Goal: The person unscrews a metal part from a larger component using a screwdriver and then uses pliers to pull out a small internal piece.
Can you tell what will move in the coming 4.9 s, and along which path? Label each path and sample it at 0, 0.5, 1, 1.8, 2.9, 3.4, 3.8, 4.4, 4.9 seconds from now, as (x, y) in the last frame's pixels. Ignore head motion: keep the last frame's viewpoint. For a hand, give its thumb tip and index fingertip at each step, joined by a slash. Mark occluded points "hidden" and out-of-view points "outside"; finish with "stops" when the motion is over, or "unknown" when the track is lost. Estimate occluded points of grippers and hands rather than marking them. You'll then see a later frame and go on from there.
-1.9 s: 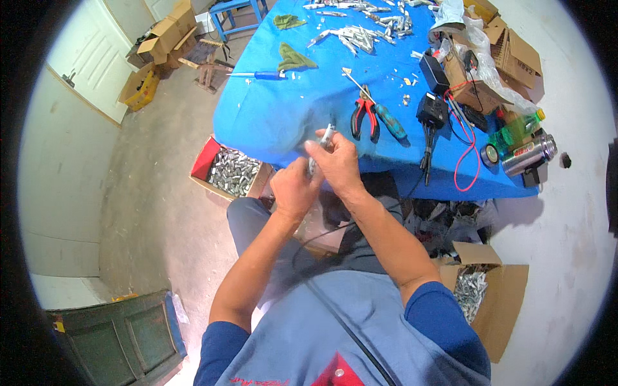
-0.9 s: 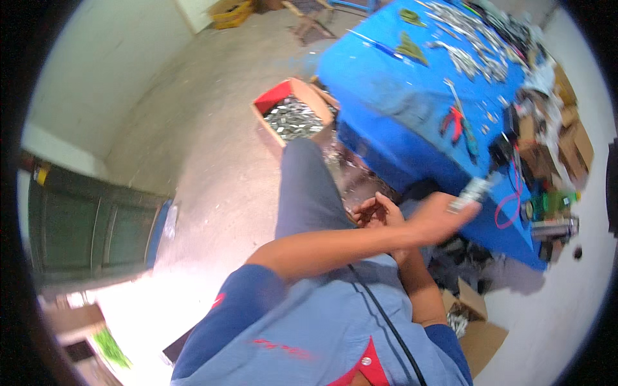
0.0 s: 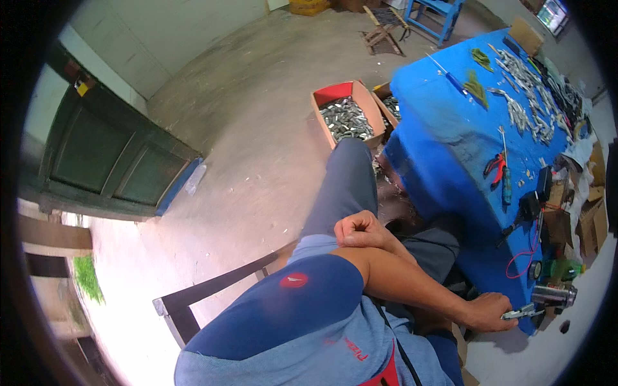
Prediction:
silver cylindrical metal component: (519, 313) (516, 303) (520, 293) (408, 219) (414, 210) (435, 245) (433, 247) (434, 248) (436, 254)
long thin metal strip: (529, 314) (526, 302) (531, 291) (419, 214) (426, 205) (455, 236) (451, 252) (458, 264) hidden
left hand: (512, 324)/(497, 323) (510, 312)/(495, 316) (515, 304)/(500, 308) (408, 226)/(394, 241) (407, 220)/(395, 237) (433, 261)/(417, 261) (429, 270)/(427, 266) (432, 268)/(416, 271) (435, 267)/(413, 273)
right hand: (346, 242)/(350, 247) (343, 241)/(346, 246) (343, 236)/(352, 247) (439, 363)/(444, 350) (479, 330)/(470, 321) (454, 236)/(448, 229) (455, 249)/(447, 241) (468, 265)/(466, 257) (462, 362)/(461, 368)

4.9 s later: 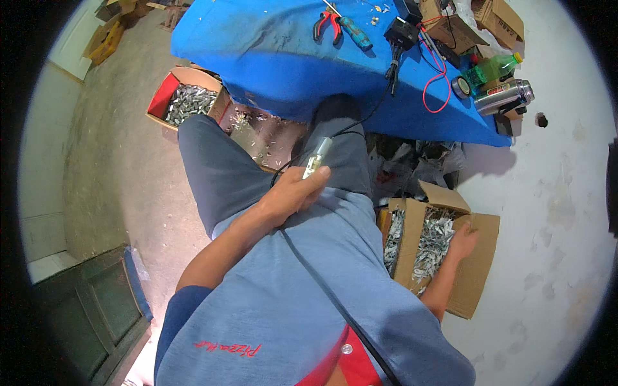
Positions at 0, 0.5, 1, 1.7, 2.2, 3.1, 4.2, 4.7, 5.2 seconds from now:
silver cylindrical metal component: (320, 154) (321, 127) (330, 184) (323, 187) (325, 172) (332, 177) (322, 184) (314, 177) (298, 173)
white and metal end bracket: (311, 169) (322, 160) (346, 183) (341, 180) (344, 168) (350, 175) (333, 178) (322, 174) (308, 169)
left hand: (329, 168)/(314, 191) (337, 190)/(324, 194) (323, 188)/(306, 192) (330, 199)/(310, 184) (321, 184)/(311, 188) (325, 188)/(307, 189) (337, 196)/(323, 188) (322, 185)/(310, 185) (302, 176)/(296, 178)
right hand: (464, 215)/(468, 219) (321, 153)/(318, 151) (348, 186)/(346, 185) (343, 187)/(345, 178) (345, 175)/(341, 170) (352, 182)/(348, 170) (340, 186)/(337, 174) (335, 177)/(332, 169) (310, 177)/(314, 163)

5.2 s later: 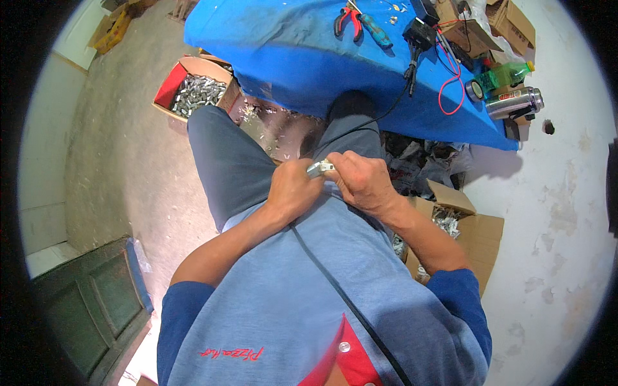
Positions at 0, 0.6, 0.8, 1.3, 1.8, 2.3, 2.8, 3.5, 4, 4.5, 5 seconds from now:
silver cylindrical metal component: (316, 169) (315, 156) (322, 143) (331, 161) (341, 168) (355, 192) (340, 170) (338, 161) (334, 166) (337, 174) (350, 193)
white and metal end bracket: (327, 166) (332, 153) (337, 138) (345, 151) (351, 159) (358, 169) hidden hidden hidden hidden hidden
left hand: (320, 172)/(313, 174) (319, 157)/(313, 160) (325, 143)/(317, 149) (338, 169)/(328, 172) (353, 172)/(342, 175) (380, 203)/(364, 214) (364, 179)/(346, 196) (354, 168)/(345, 183) (349, 175)/(338, 187) (344, 184)/(334, 190) (349, 204)/(342, 200)
right hand: (329, 174)/(333, 160) (326, 157)/(330, 147) (333, 145)/(332, 138) (348, 158)/(348, 149) (342, 149)/(353, 157) (348, 127)/(352, 163) (426, 169)/(415, 176) (368, 158)/(363, 155) (338, 148)/(338, 161) (340, 159)/(340, 169) (352, 180)/(352, 189)

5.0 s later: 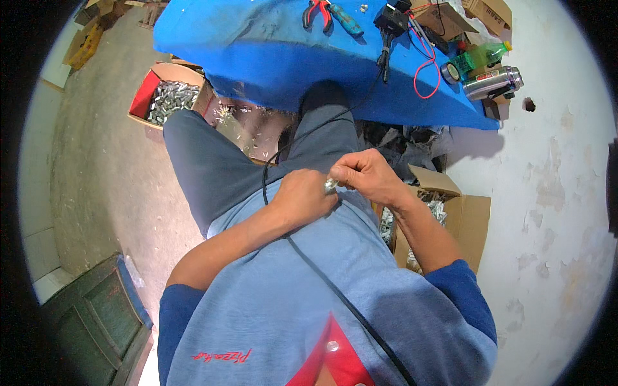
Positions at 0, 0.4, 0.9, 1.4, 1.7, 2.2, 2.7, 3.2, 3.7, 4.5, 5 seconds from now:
silver cylindrical metal component: (330, 185) (328, 182) (325, 178) (321, 172) (320, 170) (318, 168) (316, 161) (302, 158) (283, 150) (287, 150) (294, 155)
red and black pliers: (318, 12) (318, 12) (318, 12) (318, 12) (318, 12) (318, 12) (318, 12) (314, 10) (334, 12) (341, 176) (339, 174)
left hand: (331, 197)/(323, 193) (333, 192)/(324, 190) (335, 187)/(323, 189) (336, 176)/(327, 183) (335, 175)/(327, 183) (336, 172)/(324, 182) (333, 163)/(319, 179) (317, 158)/(305, 175) (300, 147)/(294, 165) (304, 148)/(297, 159) (303, 160)/(302, 157)
right hand: (331, 173)/(332, 181) (330, 165)/(333, 179) (335, 159)/(333, 174) (333, 152)/(327, 168) (334, 152)/(325, 167) (329, 151)/(322, 164) (334, 127)/(334, 137) (304, 23)/(324, 15) (335, 1)/(328, 11) (369, 208)/(340, 193) (371, 197)/(342, 195)

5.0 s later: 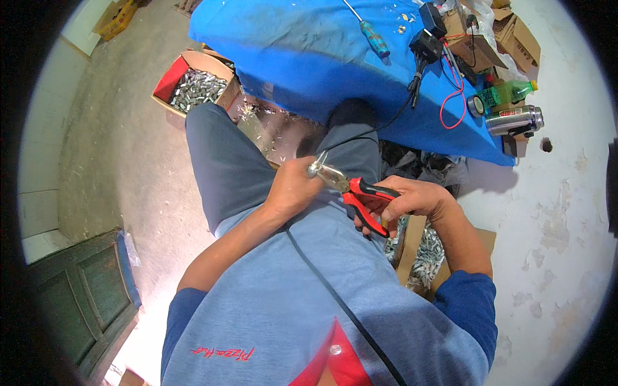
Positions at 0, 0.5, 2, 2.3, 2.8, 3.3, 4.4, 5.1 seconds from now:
silver cylindrical metal component: (315, 167) (314, 165) (320, 166) (323, 167) (326, 170) (330, 174) stops
red and black pliers: (359, 194) (353, 194) (358, 199) (361, 198) (365, 199) (368, 201) (369, 204) (365, 207)
left hand: (323, 173)/(322, 170) (322, 169)/(319, 167) (333, 168)/(321, 171) (334, 169)/(323, 172) (334, 174)/(326, 173) (334, 182)/(328, 179) stops
right hand: (386, 221)/(358, 214) (374, 224)/(354, 217) (381, 230)/(355, 215) (383, 224)/(359, 217) (387, 225)/(370, 222) (390, 225)/(372, 222) (393, 221)/(369, 218) (386, 227)/(360, 220)

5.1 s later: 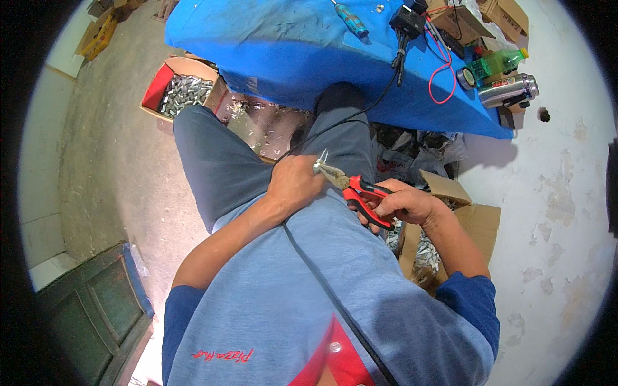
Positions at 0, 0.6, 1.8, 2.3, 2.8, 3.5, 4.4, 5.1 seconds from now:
red and black pliers: (356, 191) (352, 181) (343, 109) (322, 115) (328, 116) (326, 118) (369, 159) (350, 187)
left hand: (321, 172)/(316, 170) (320, 168)/(312, 170) (323, 164)/(315, 171) (321, 166)/(314, 168) (324, 172)/(318, 173) (325, 176)/(315, 178) (317, 160)/(307, 162) (317, 163)/(311, 158)
right hand: (381, 210)/(355, 205) (365, 203)/(357, 191) (329, 146)/(329, 130) (320, 150)/(314, 130) (324, 154)/(315, 127) (324, 151)/(313, 132) (379, 187)/(355, 165) (373, 209)/(340, 193)

